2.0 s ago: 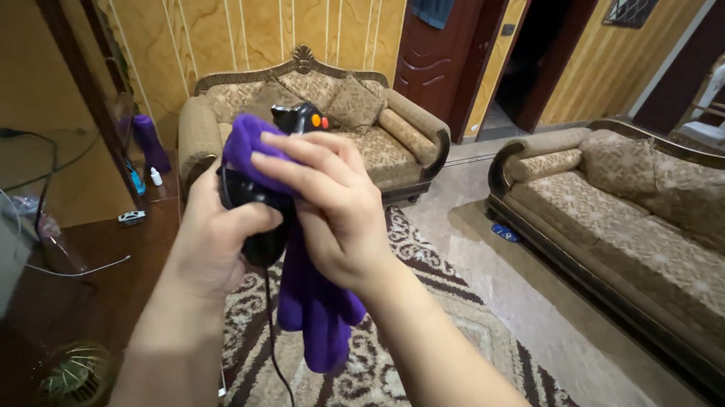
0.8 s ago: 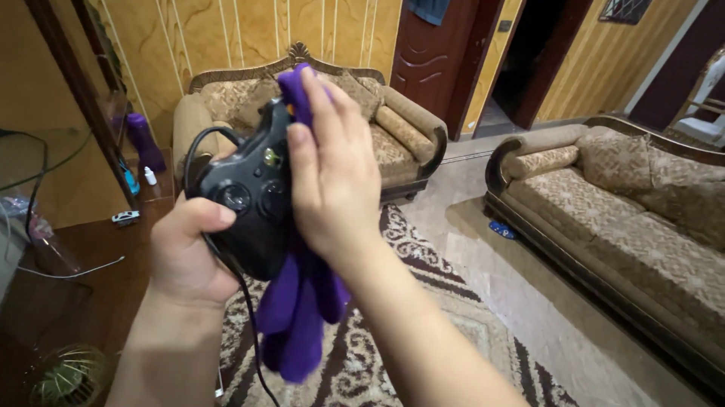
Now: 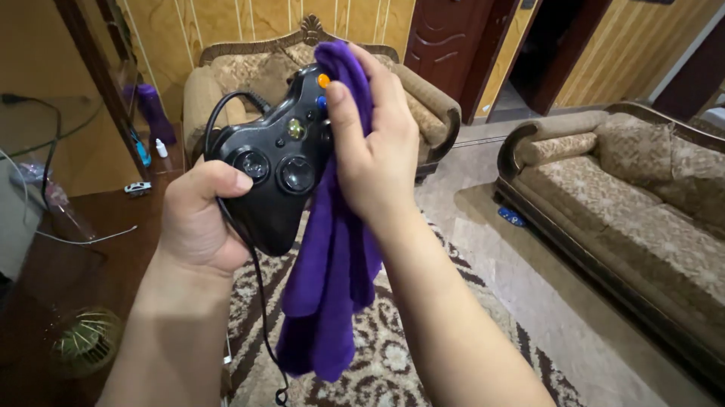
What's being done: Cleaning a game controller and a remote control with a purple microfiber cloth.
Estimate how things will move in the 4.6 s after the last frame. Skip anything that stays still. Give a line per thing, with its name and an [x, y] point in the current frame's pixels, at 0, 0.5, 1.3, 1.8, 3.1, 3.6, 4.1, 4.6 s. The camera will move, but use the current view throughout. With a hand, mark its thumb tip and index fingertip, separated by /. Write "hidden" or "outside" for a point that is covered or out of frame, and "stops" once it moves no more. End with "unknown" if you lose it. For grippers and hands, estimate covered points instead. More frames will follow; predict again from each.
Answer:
black wired game controller: [281, 155] [270, 153] [245, 148] [231, 155] [197, 176] [105, 272] outside outside
purple microfiber cloth: [332, 232] [329, 232] [284, 276] [277, 243] [292, 295] [236, 325] outside outside
left hand: [245, 180]/[290, 132] [225, 172]/[253, 126] [202, 148]/[226, 124] [189, 127]/[228, 116] [114, 164]/[174, 149] [1, 281]/[67, 251] outside outside
right hand: [333, 89]/[350, 45] [357, 101]/[339, 93] [292, 186]/[282, 144] [287, 168]/[272, 133] [273, 186]/[305, 168] [188, 223]/[207, 188] outside/[24, 309] outside

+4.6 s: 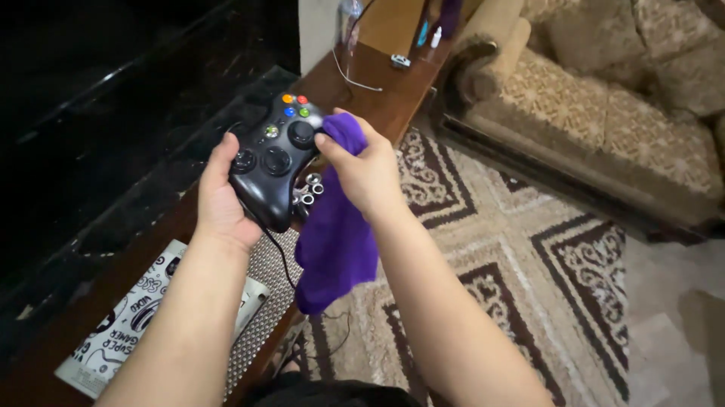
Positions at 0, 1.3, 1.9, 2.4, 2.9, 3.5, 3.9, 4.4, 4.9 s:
black wired game controller: [278, 154] [272, 255] [269, 281] [268, 287] [274, 280] hidden hidden hidden hidden
purple microfiber cloth: [335, 226] [303, 291] [302, 303] [306, 306] [309, 291] [296, 272] [296, 271] [297, 269] [294, 264]
left hand: [228, 134]/[262, 130] [277, 270]/[254, 253] [277, 303]/[251, 276] [277, 305]/[250, 283] [278, 304]/[262, 268] [276, 265]/[264, 236] [273, 248]/[265, 227] [265, 229]/[251, 238] [268, 240]/[263, 239]
right hand: [317, 141]/[334, 115] [302, 261]/[304, 230] [295, 280]/[296, 253] [291, 289]/[296, 260] [285, 298]/[298, 272] [288, 263]/[293, 237] [290, 261]/[297, 238] stops

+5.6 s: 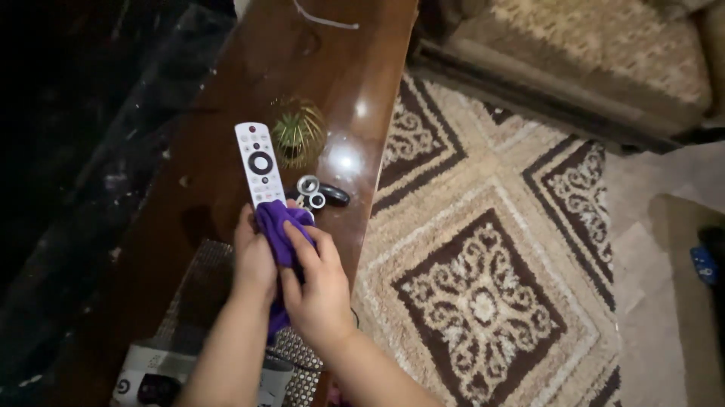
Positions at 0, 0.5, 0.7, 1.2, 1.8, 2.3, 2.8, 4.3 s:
purple microfiber cloth: [283, 254] [338, 256] [412, 276] outside hidden hidden hidden hidden
silver-white remote control: [264, 181] [325, 139] [411, 108] outside hidden hidden hidden hidden
left hand: [279, 218]/[281, 204] [328, 176]/[338, 163] [386, 167]/[405, 142] outside unknown
right hand: [287, 268]/[290, 223] [345, 268]/[355, 206] [422, 269]/[453, 206] unknown

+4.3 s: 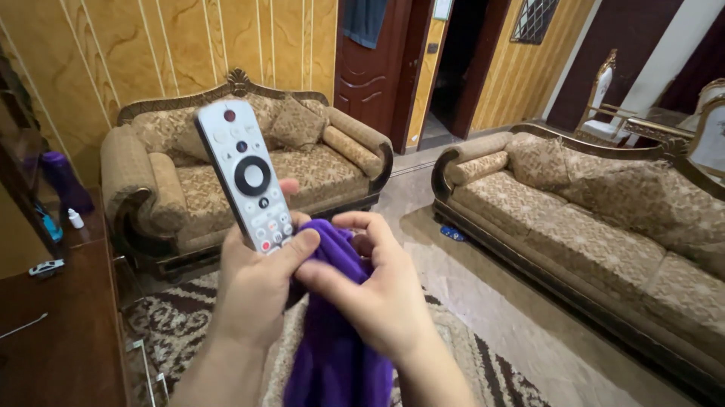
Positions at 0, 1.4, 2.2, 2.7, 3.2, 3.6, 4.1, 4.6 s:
purple microfiber cloth: [334, 322] [307, 295] [310, 279] [295, 298] [282, 305] [283, 289] [300, 292] [315, 302]
silver-white remote control: [262, 200] [280, 206] [278, 202] [277, 206] [265, 199] [271, 203] [294, 209] [306, 220]
left hand: [312, 235]/[294, 188] [262, 206]/[323, 198] [250, 214]/[300, 189] [250, 205]/[302, 177] [233, 204]/[292, 173] [252, 215]/[297, 205] [278, 233]/[305, 192] [281, 251]/[305, 224]
right hand: [310, 273]/[333, 234] [273, 253]/[275, 209] [272, 212]/[277, 148] [277, 223]/[272, 191] [256, 241]/[248, 207] [290, 195]/[287, 153] [309, 218]/[306, 178] [294, 252]/[286, 219]

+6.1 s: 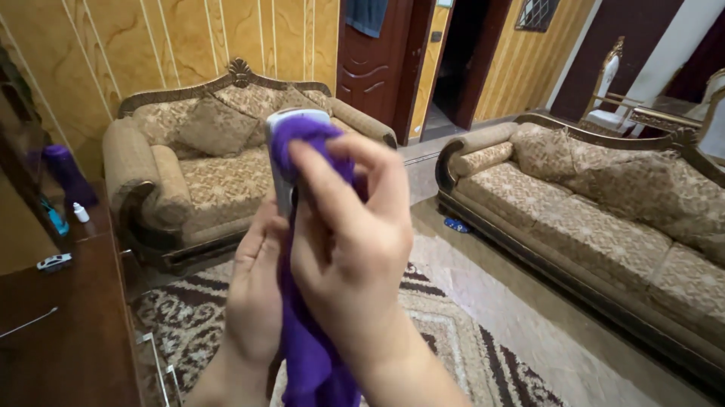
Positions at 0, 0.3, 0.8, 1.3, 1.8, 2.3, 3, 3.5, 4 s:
purple microfiber cloth: [306, 277] [310, 265] [294, 287] [314, 266] [315, 249] [280, 272] [273, 280] [285, 259] [274, 277]
silver-white remote control: [294, 192] [296, 203] [280, 186] [295, 205] [301, 196] [279, 190] [248, 181] [259, 198] [247, 195]
left hand: [273, 223]/[301, 191] [287, 234]/[306, 194] [251, 216]/[282, 185] [274, 227]/[295, 182] [273, 223]/[285, 170] [262, 220]/[272, 170] [209, 202]/[241, 164] [247, 223]/[270, 178] [213, 201]/[246, 167]
right hand: [302, 194]/[302, 150] [313, 165]/[308, 108] [271, 222]/[266, 174] [331, 141]/[321, 111] [349, 130]/[338, 98] [288, 173]/[256, 125] [254, 237]/[244, 192] [284, 195]/[274, 135] [286, 203]/[266, 156]

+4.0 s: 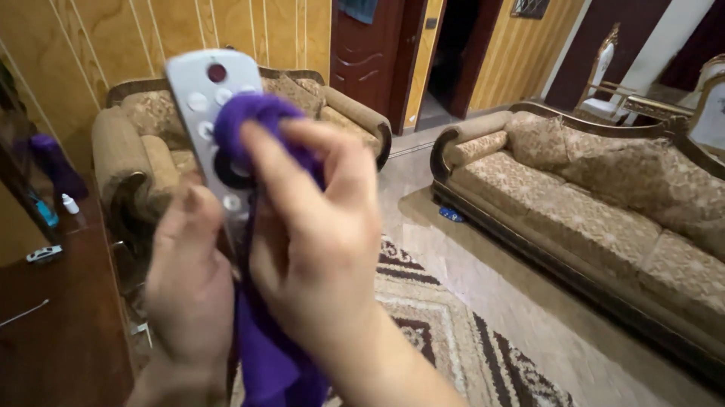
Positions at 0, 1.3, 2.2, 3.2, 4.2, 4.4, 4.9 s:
purple microfiber cloth: [263, 266] [267, 276] [258, 253] [234, 280] [248, 300] [258, 298] [254, 292]
silver-white remote control: [236, 181] [220, 162] [252, 167] [207, 162] [161, 160] [183, 157] [215, 173]
left hand: [199, 186]/[235, 152] [164, 157]/[210, 120] [222, 186]/[262, 155] [147, 167]/[217, 137] [75, 159]/[155, 114] [107, 155]/[173, 106] [159, 171]/[207, 145]
right hand: [275, 188]/[253, 137] [252, 202]/[235, 154] [229, 133]/[226, 97] [203, 217]/[186, 180] [241, 265]/[216, 228] [250, 221]/[225, 192] [238, 213]/[237, 179]

